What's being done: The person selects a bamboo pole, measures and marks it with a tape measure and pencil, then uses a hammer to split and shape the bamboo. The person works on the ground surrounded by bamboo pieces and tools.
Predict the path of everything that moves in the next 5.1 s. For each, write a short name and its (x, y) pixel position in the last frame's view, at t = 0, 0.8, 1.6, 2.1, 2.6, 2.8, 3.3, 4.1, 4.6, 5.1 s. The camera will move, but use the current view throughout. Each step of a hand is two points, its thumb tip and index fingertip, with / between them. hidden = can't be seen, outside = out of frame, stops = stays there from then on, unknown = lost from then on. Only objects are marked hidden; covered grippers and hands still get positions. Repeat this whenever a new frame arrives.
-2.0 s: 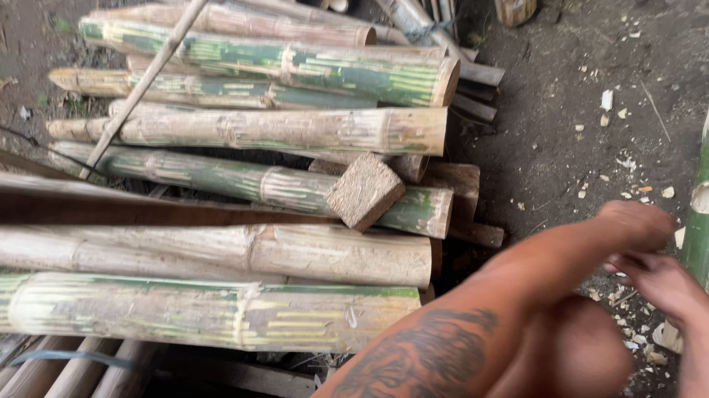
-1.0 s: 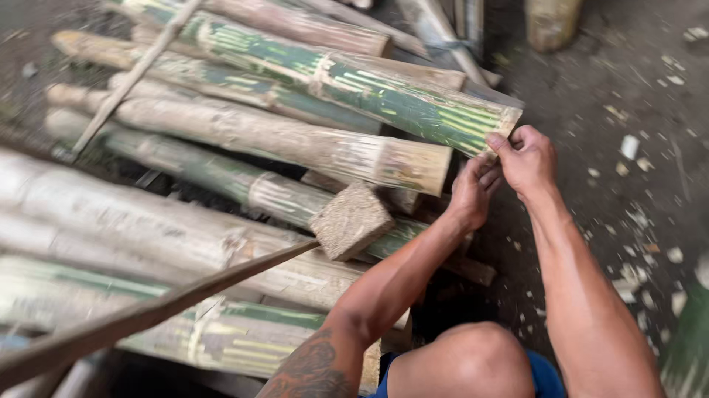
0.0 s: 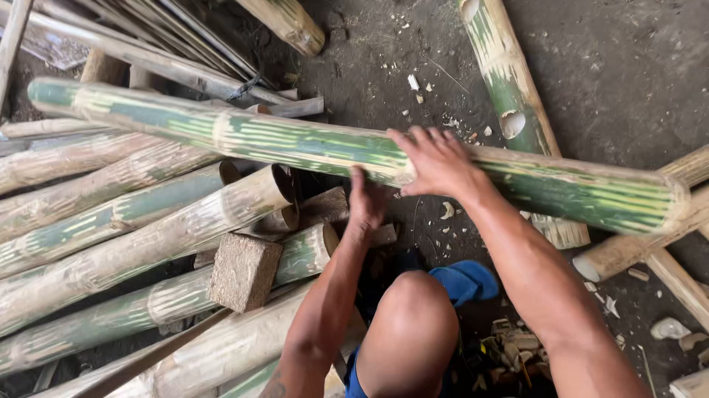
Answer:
long green and tan bamboo pole: (343, 151) (353, 161) outside outside outside outside outside outside outside outside
left hand: (347, 175)/(362, 164) (392, 191)/(382, 166) outside (607, 294)/(676, 243) outside outside outside outside outside outside
right hand: (408, 207)/(395, 139) (497, 266)/(519, 208) (659, 194)/outside outside outside outside outside outside outside outside

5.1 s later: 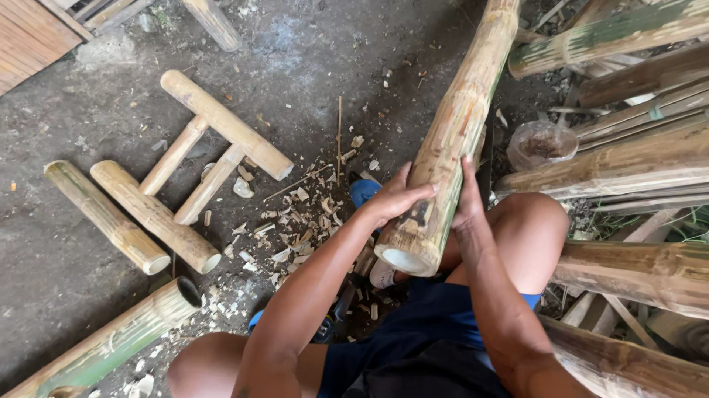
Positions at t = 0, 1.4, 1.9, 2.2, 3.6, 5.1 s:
long green and tan bamboo pole: (465, 111) (318, 207) (292, 248) (282, 247) stops
black and yellow tape measure: (322, 333) (322, 333) (322, 333) (322, 333) (326, 349) (301, 263)
yellow pencil: (254, 300) (254, 300) (254, 300) (254, 300) (280, 314) (381, 124)
left hand: (437, 189)/(408, 163) (267, 301)/(244, 253) (235, 380)/(202, 343) (235, 371)/(201, 337) (338, 350)/(321, 330) (316, 234)/(300, 229)
right hand: (470, 156)/(435, 160) (291, 280)/(285, 254) (291, 294)/(253, 275) (284, 288)/(246, 270) (323, 294)/(316, 288) (375, 152)/(383, 152)

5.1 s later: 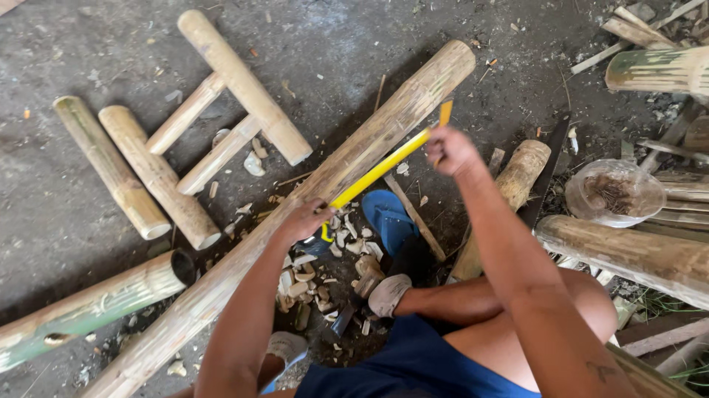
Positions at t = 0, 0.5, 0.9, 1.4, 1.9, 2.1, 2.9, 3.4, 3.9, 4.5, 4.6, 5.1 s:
black and yellow tape measure: (317, 234) (364, 154) (364, 150) (365, 152) (364, 150) (363, 149) (347, 158) (244, 271) (157, 348) (129, 353) stops
yellow pencil: (445, 114) (433, 58) (427, 63) (404, 84) (400, 89) (398, 86) (388, 84) (253, 208) (180, 277) (156, 307) stops
left hand: (339, 209)/(325, 196) (368, 133)/(363, 132) (366, 128)/(356, 129) (365, 129)/(354, 130) (366, 129)/(355, 129) (365, 129)/(354, 129) (347, 135)/(331, 134) (241, 240)/(230, 241) (159, 319)/(146, 320) (140, 328)/(130, 331) stops
right hand: (427, 132)/(436, 134) (417, 71)/(419, 78) (427, 59)/(417, 78) (390, 108)/(390, 104) (387, 109)/(389, 106) (386, 111)/(389, 107) (369, 109)/(371, 107) (255, 230)/(257, 228) (191, 280)/(187, 280) (167, 304)/(165, 302) stops

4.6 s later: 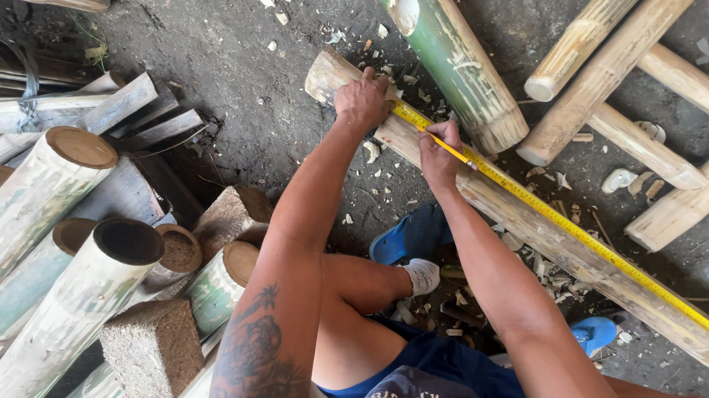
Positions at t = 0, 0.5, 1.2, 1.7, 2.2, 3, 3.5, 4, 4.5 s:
black and yellow tape measure: (374, 114) (375, 115) (375, 114) (477, 258) (527, 302) (550, 297) (549, 295) (547, 290) (501, 257)
yellow pencil: (451, 150) (448, 151) (463, 148) (597, 297) (648, 334) (672, 335) (669, 328) (666, 322) (679, 327)
left hand: (392, 106)/(380, 91) (393, 108)/(380, 93) (394, 107)/(388, 91) (513, 261)/(501, 245) (560, 297)/(549, 280) (571, 283)/(563, 269) (570, 282)/(562, 266) (565, 279)/(558, 262) (526, 244)/(521, 220)
right hand: (424, 132)/(431, 132) (423, 133)/(426, 136) (438, 143)/(436, 152) (581, 280)/(577, 277) (632, 322)/(627, 318) (652, 319)/(630, 326) (647, 316)/(629, 324) (642, 312)/(626, 324) (652, 315)/(641, 326)

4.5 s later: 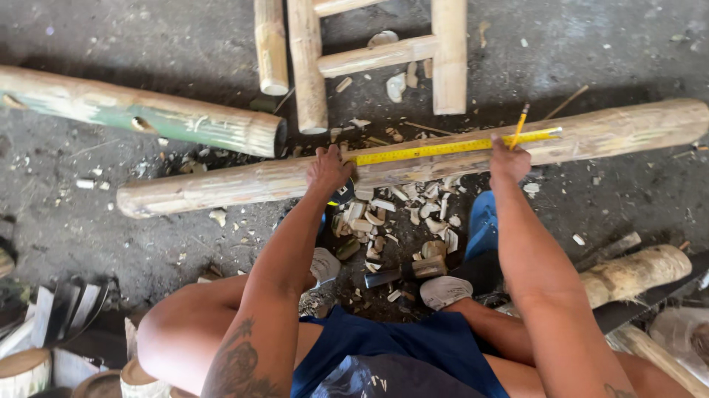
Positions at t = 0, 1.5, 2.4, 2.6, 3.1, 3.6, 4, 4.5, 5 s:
long green and tan bamboo pole: (410, 163) (410, 163) (410, 163) (410, 163) (410, 163) (396, 165) (415, 175) (452, 156) (521, 139)
black and yellow tape measure: (340, 191) (337, 189) (346, 238) (342, 242) (347, 242) stops
yellow pencil: (518, 127) (388, 177) (392, 160) (393, 161) (398, 161) (379, 187) (347, 185) (401, 165) (488, 150)
left hand: (355, 167)/(340, 155) (349, 170)/(339, 156) (368, 221)/(369, 215) (363, 223)/(360, 222) (367, 229)/(360, 217) (338, 192)/(340, 176) (309, 194)/(314, 164) (360, 196)/(364, 153) (364, 201)/(364, 150)
right hand: (494, 136)/(502, 149) (367, 171)/(369, 171) (373, 160)/(376, 160) (374, 160)/(378, 161) (376, 162)/(377, 163) (360, 190)/(369, 171) (346, 208)/(338, 164) (414, 187)/(389, 147) (491, 167)/(482, 132)

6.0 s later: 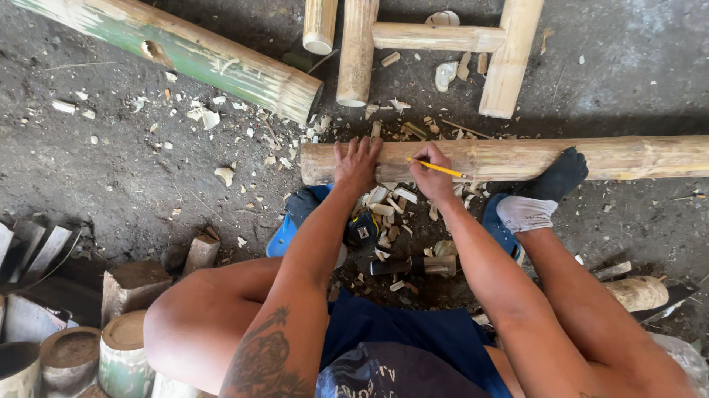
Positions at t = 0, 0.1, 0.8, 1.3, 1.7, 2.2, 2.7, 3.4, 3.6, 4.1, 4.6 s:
long green and tan bamboo pole: (576, 158) (576, 158) (556, 153) (579, 155) stops
yellow pencil: (439, 168) (437, 166) (435, 160) (374, 104) (387, 82) (439, 137) (480, 189) (449, 134) (455, 137) (406, 178) (402, 174)
short tan bamboo tube: (320, 18) (320, 18) (320, 18) outside outside (338, 72) (362, 68) (466, 239) (435, 286) (432, 55) (437, 90)
left hand: (373, 181)/(378, 136) (373, 181)/(378, 136) (377, 165)/(369, 127) (337, 54)/(303, 33) (348, 44)/(320, 52) (361, 94)/(355, 93) (410, 137)/(391, 82) (432, 210)/(438, 152) (420, 212)/(431, 166) (404, 170)/(398, 109) (399, 178)/(394, 123)
right hand: (413, 160)/(416, 159) (413, 160)/(417, 159) (407, 149)/(409, 150) (354, 90)/(348, 92) (377, 63)/(361, 73) (404, 134)/(396, 121) (439, 178)/(419, 152) (426, 159)/(426, 135) (421, 170)/(434, 139) (393, 177)/(401, 146) (394, 171)/(400, 144)

